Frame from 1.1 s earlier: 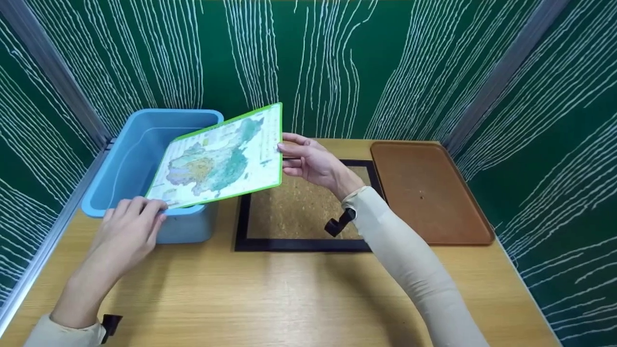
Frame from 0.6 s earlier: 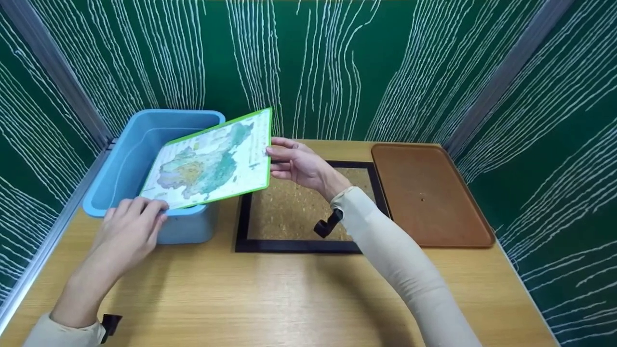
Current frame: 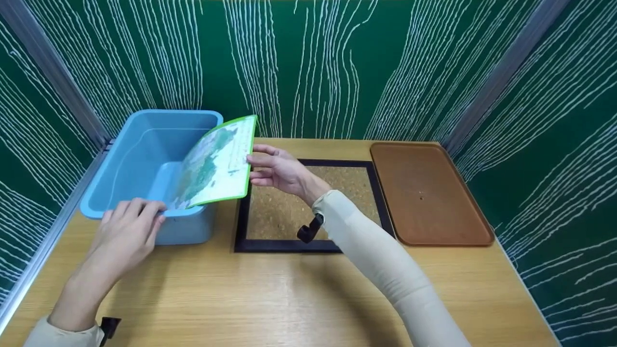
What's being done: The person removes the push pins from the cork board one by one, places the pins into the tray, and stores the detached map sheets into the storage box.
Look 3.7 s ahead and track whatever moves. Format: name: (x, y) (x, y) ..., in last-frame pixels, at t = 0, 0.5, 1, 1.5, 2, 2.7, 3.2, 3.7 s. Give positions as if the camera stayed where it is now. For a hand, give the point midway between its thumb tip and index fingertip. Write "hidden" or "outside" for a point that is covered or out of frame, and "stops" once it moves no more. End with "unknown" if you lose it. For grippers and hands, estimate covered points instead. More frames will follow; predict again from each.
green-bordered map sheet: (212, 166) (201, 168) (193, 168) (199, 169) (199, 167) stops
left hand: (177, 212) (177, 212) (178, 213) (177, 211) (177, 212) (178, 213) (221, 179) (292, 156)
right hand: (260, 152) (245, 156) (234, 163) (242, 157) (242, 156) (247, 154) (284, 146) (357, 141)

